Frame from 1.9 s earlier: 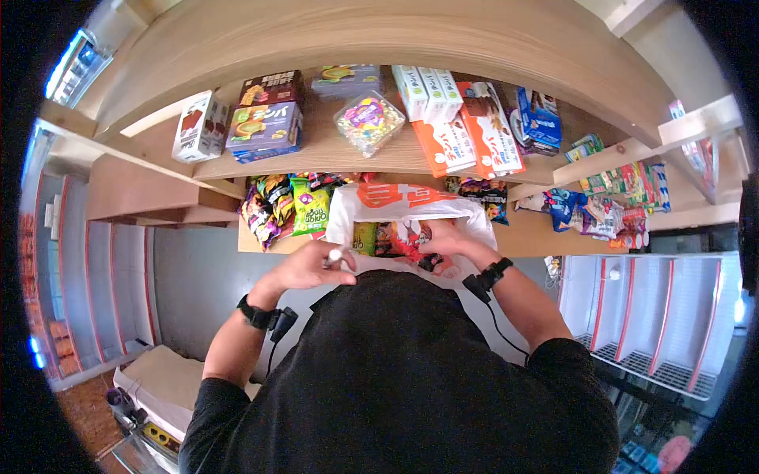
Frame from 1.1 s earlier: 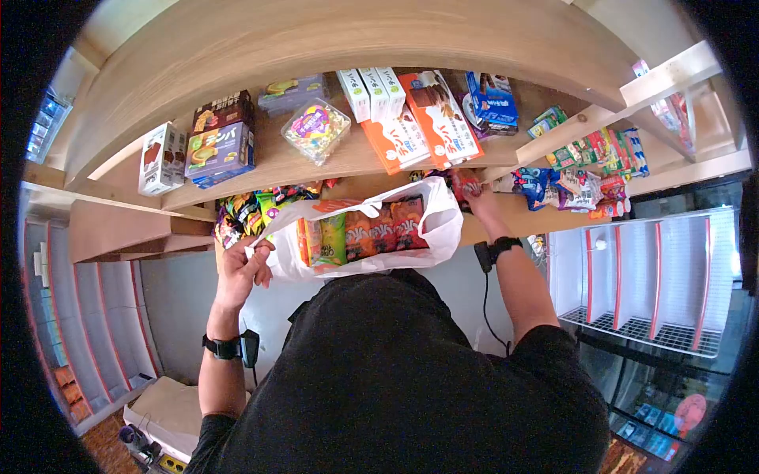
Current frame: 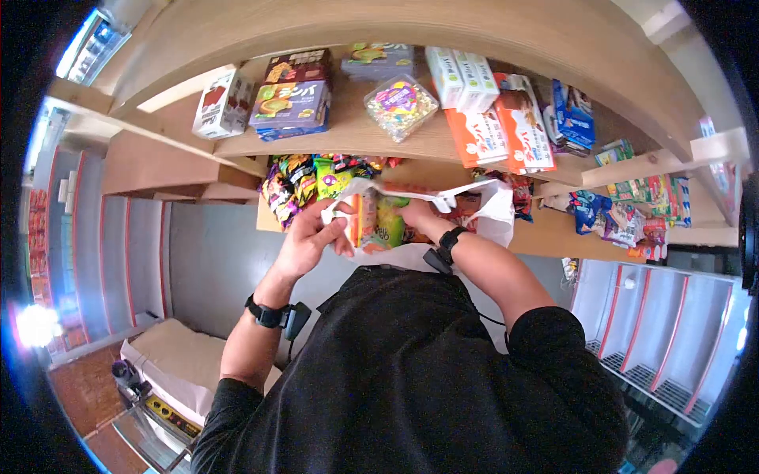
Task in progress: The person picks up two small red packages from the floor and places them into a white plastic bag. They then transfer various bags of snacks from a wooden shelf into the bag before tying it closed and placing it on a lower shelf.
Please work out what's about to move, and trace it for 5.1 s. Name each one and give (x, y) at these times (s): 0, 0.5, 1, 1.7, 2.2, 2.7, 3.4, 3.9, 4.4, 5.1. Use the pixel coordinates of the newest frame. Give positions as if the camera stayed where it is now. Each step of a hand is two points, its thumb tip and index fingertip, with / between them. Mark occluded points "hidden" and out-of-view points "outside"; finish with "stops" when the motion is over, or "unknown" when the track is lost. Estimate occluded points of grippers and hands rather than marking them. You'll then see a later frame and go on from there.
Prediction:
white plastic bag: (417, 219) (427, 216) (426, 218) (421, 219) (400, 215) (401, 215) (410, 216) (403, 220) (404, 214) (414, 216)
green onion rings bag: (390, 220) (528, 222) (518, 200) (498, 187) stops
yellow-orange snack pack: (363, 220) (398, 221) (401, 220) (397, 222) (381, 218) (375, 221) (512, 194) hidden hidden hidden
orange snack packet: (433, 222) (435, 221) (441, 223) (435, 220) (412, 219) (415, 221) (420, 224) (411, 224) (403, 226) (439, 222)
left hand: (343, 219)/(349, 213) (316, 218)/(325, 215) (322, 218)/(329, 217) (314, 229)/(321, 228) (318, 217)/(328, 210) (320, 224)/(331, 217) (303, 217)/(315, 215) (306, 227)/(316, 221) (330, 235)/(342, 221) (332, 207)/(336, 190)
right hand: (387, 212)/(394, 198) (551, 221)/(545, 208) (535, 194)/(527, 192) (511, 191)/(507, 175) (459, 206)/(460, 199) (376, 223)/(387, 213) (529, 192)/(523, 191) (497, 176)/(497, 177) (395, 224)/(411, 208) (444, 238)/(450, 205)

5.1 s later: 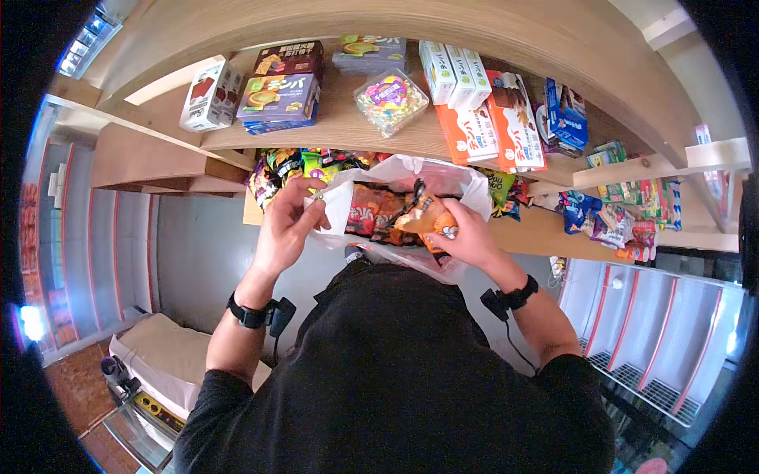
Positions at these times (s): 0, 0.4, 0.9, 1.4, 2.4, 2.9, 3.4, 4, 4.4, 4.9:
white plastic bag: (401, 213) (381, 235) (371, 232) (379, 220) (391, 226) (394, 226) (394, 229) (399, 229) (384, 236) (375, 235)
orange snack packet: (427, 220) (386, 201) (406, 171) (401, 172) (401, 172) (401, 172) (401, 172) (401, 172) (401, 172) hidden
red and black snack packet: hidden hidden hidden hidden (443, 230) (437, 233) (424, 233) (416, 240) (427, 216) (405, 176)
bunch of red and orange snack packets: (377, 213) (405, 239) (401, 242) (368, 222) (372, 226) (376, 226) (371, 227) (367, 232) (375, 233) (382, 237)
left hand: (318, 203)/(322, 186) (307, 295)/(314, 294) (307, 282)/(316, 279) (300, 236)/(304, 206) (314, 254)/(320, 223) (320, 252)/(325, 220) (322, 257)/(326, 224) (318, 250)/(322, 222) (312, 276)/(312, 273) (316, 280)/(317, 273)
right hand: (431, 236)/(438, 203) (405, 210)/(402, 179) (409, 154)/(419, 160) (398, 242)/(392, 230) (435, 221)/(446, 220) (432, 221)/(440, 218) (419, 221)/(429, 212) (411, 252)/(410, 226) (423, 201)/(416, 184) (421, 152)/(413, 151)

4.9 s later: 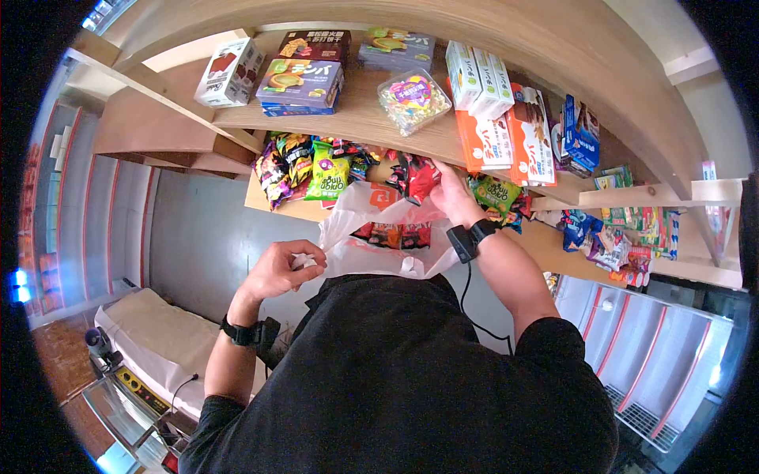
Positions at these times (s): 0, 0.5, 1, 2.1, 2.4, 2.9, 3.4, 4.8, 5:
white plastic bag: (385, 231) (404, 227) (400, 214) (378, 231) (371, 236) (375, 233) (376, 224) (372, 239) (377, 239)
bunch of red and orange snack packets: (393, 235) (381, 225) (384, 221) (366, 228) (358, 233) (362, 232) (352, 220) (479, 233) (498, 238)
left hand: (321, 271)/(322, 263) (321, 232)/(324, 202) (323, 223)/(325, 187) (305, 236)/(317, 204) (304, 238)/(316, 206) (301, 238)/(312, 205) (307, 240)/(318, 210) (301, 246)/(307, 237) (295, 263)/(296, 257)
right hand: (435, 155)/(426, 153) (412, 200)/(408, 211) (405, 224)/(414, 219) (376, 219)/(370, 220) (369, 221)/(355, 221) (370, 220)/(358, 219) (347, 214)/(363, 200) (502, 240)/(492, 229) (515, 246)/(505, 238)

